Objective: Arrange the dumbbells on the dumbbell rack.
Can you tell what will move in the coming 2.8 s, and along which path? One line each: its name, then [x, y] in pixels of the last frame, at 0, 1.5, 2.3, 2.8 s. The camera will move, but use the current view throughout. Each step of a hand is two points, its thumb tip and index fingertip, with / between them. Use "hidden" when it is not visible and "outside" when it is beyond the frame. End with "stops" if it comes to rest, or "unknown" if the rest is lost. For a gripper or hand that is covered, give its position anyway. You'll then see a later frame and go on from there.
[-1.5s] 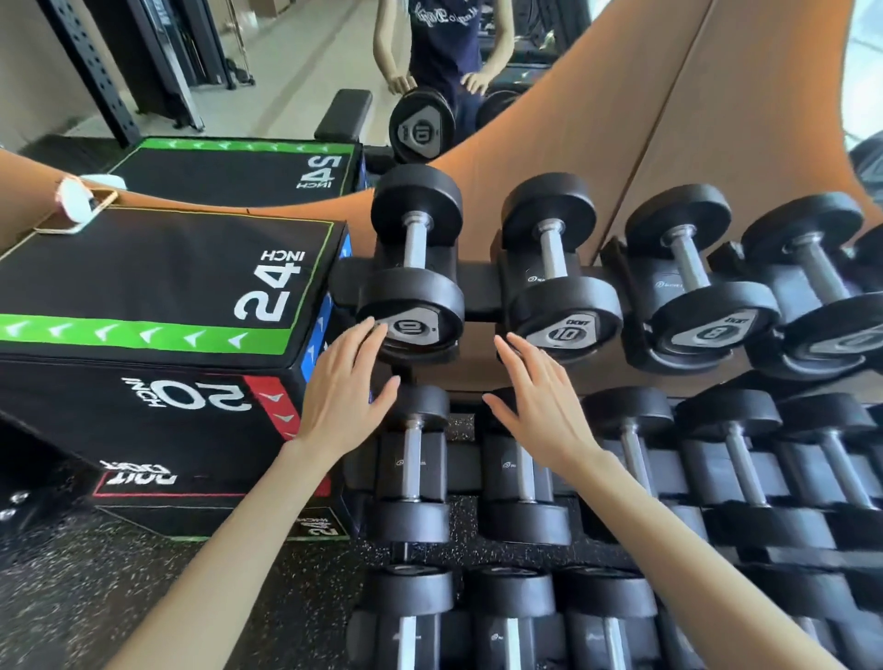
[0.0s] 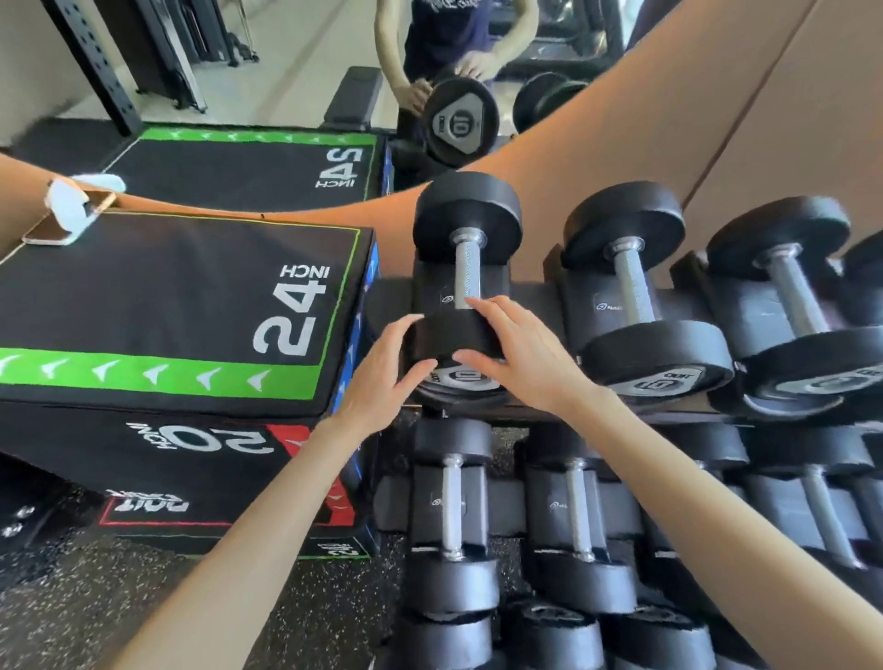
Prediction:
left hand: [436, 356]/[423, 315] [443, 358]/[437, 313] [458, 349]/[442, 323] [474, 343]/[449, 310]
right hand: [453, 355]/[466, 303] [495, 348]/[505, 320] [457, 348]/[474, 314] [486, 331]/[495, 317]

